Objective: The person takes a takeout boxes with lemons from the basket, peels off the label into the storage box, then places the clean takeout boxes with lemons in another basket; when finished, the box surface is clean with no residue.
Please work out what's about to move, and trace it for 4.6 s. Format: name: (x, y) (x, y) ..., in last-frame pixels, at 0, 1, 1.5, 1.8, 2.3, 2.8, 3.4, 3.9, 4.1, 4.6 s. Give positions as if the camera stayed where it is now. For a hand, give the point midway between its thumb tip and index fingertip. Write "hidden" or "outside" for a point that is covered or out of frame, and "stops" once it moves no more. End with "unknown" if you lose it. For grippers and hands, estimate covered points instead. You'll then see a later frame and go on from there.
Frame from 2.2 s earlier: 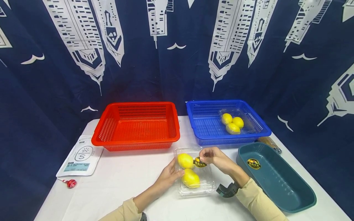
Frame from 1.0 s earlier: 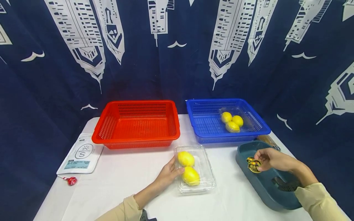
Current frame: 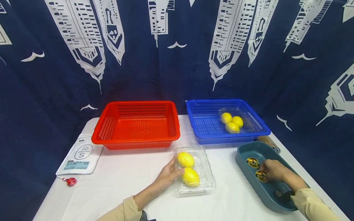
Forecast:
left hand: (183, 161) (184, 161) (184, 161) (183, 161) (183, 161) (182, 160) (181, 161) (180, 153) (184, 147) (201, 132)
right hand: (267, 175) (266, 171) (262, 161) (248, 158) (221, 161) (210, 162) (205, 164) stops

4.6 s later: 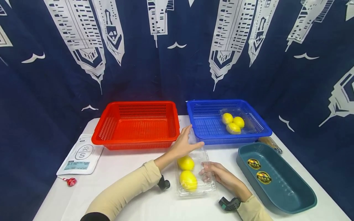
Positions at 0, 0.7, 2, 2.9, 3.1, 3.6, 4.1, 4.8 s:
clear plastic box with two lemons: (194, 172) (195, 173) (201, 176) (224, 147) (223, 135) (218, 119) (212, 111) (210, 118)
right hand: (207, 166) (207, 167) (215, 169) (234, 138) (234, 128) (231, 109) (225, 104) (220, 110)

